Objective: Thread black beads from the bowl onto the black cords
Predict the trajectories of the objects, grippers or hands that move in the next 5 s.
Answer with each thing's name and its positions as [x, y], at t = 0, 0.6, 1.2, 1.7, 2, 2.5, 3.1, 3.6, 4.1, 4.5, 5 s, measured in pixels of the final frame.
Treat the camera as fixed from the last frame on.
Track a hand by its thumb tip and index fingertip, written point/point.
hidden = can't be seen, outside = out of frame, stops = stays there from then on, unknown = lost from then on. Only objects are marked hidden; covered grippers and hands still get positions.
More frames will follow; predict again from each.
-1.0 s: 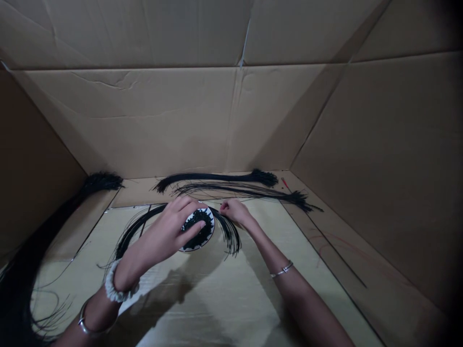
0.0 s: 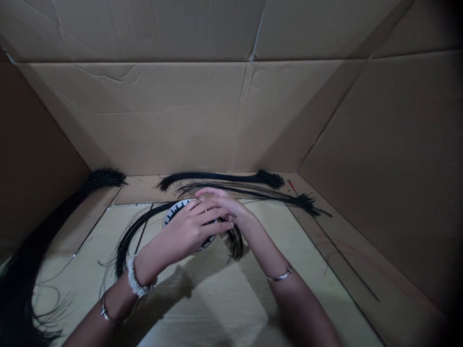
single thin black cord: hidden hidden [196, 197] [196, 205] [197, 206] [192, 209] [181, 216] [178, 213] [163, 200] [154, 192] [177, 193]
left hand: [214, 227]/[233, 225] [216, 227]/[223, 230] [189, 205]/[194, 202] [192, 209]/[194, 210] [193, 212]/[193, 213] [183, 216]/[188, 213] [167, 221]/[169, 216] [165, 217]/[169, 214] unknown
right hand: [199, 200]/[196, 196] [188, 196]/[188, 194] [199, 198]/[202, 210] [199, 202]/[203, 215] [200, 202]/[202, 215] [228, 200]/[227, 208] [223, 213]/[222, 216] [224, 210]/[223, 214] [214, 193]/[211, 194] [205, 183]/[205, 186] [191, 199]/[191, 199]

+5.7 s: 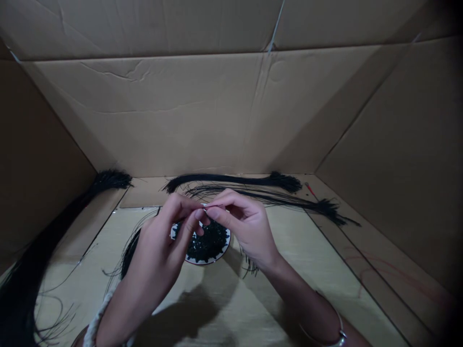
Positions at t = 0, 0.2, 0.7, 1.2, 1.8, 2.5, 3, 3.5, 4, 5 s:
single thin black cord: [203, 208] [204, 210] [204, 212] [204, 213] [205, 215] [206, 218] [208, 219] [204, 212] [198, 213] [212, 223]
left hand: [202, 213]/[203, 214] [204, 212]/[204, 215] [205, 214]/[202, 216] [203, 214]/[207, 214] [203, 219]/[209, 217] [205, 221]/[211, 220] [206, 224]/[214, 225] [201, 218]/[205, 220] [194, 216]/[197, 219] [210, 223]/[214, 230]
right hand: [207, 208]/[206, 209] [207, 209]/[208, 210] [207, 209]/[205, 208] [208, 212]/[201, 207] [208, 212]/[205, 213] [209, 214]/[207, 213] [210, 214]/[213, 218] [214, 201]/[202, 201] unknown

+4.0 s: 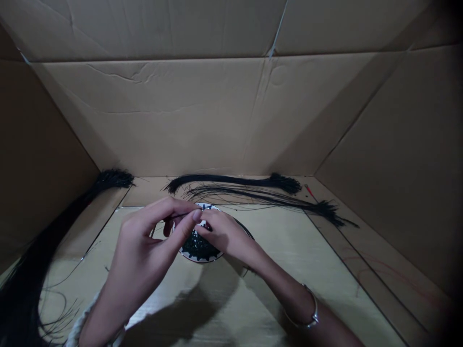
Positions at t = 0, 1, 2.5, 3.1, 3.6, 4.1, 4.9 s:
single thin black cord: [202, 210] [215, 219] [214, 217] [211, 215] [208, 216] [204, 216] [203, 215]
small black bead: hidden [221, 223] [217, 219] [215, 215] hidden hidden hidden
left hand: [198, 213]/[201, 215] [213, 220]/[216, 226] [212, 220]/[213, 227] [211, 219]/[211, 226] [207, 217]/[206, 223] [199, 218]/[201, 227] [201, 218]/[200, 227]

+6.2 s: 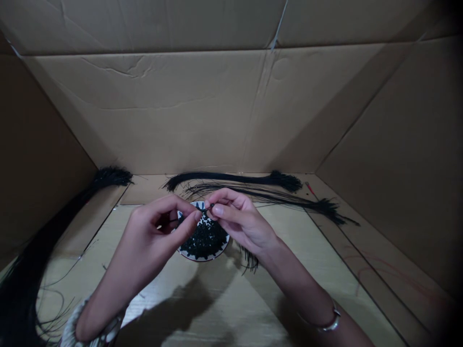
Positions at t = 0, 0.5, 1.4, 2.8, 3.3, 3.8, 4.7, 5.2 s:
left hand: [200, 215]/[197, 221] [201, 213]/[197, 220] [201, 213]/[198, 222] [201, 215]/[198, 225] [201, 215]/[198, 225] [201, 215]/[198, 225] [195, 208]/[199, 207] [196, 208]/[196, 212]
right hand: [211, 209]/[212, 200] [210, 210]/[212, 203] [207, 212]/[209, 205] [209, 210]/[207, 205] [208, 210]/[207, 206] [203, 210]/[204, 207] [205, 207]/[206, 211] [204, 213]/[200, 208]

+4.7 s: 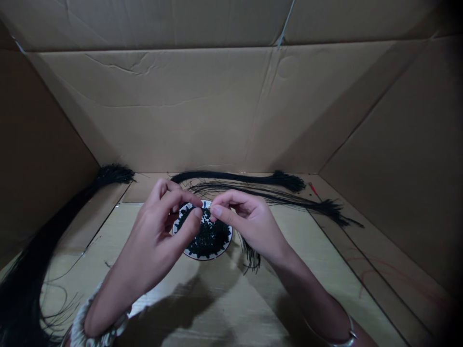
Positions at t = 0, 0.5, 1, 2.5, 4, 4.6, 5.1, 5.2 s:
right hand: [209, 207]/[210, 211] [207, 212]/[203, 207] [217, 219]/[213, 221] [213, 202]/[204, 200] [219, 198]/[216, 194] [217, 201]/[214, 198] [214, 199]/[211, 196] [213, 201]/[210, 196]

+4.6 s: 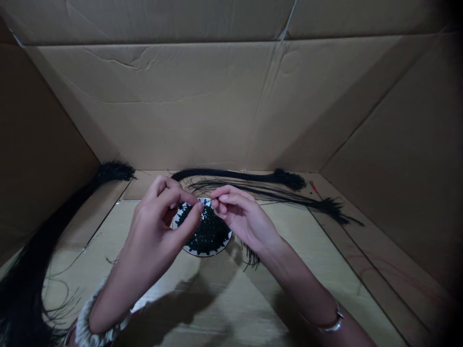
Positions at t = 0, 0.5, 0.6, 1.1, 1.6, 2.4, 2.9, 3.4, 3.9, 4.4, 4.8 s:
small black bead: [218, 198] [216, 197] [214, 197] [214, 200] [213, 199] [213, 201] [212, 201] [212, 201] [212, 202] [210, 204] [207, 207]
right hand: [218, 197]/[215, 194] [215, 195]/[212, 192] [214, 197]/[211, 192] [213, 198]/[210, 197] [213, 198]/[211, 186] [214, 200]/[207, 183] [214, 200]/[210, 179] [214, 201]/[210, 178] [214, 202]/[210, 177] [213, 203]/[208, 179] [209, 207]/[204, 184]

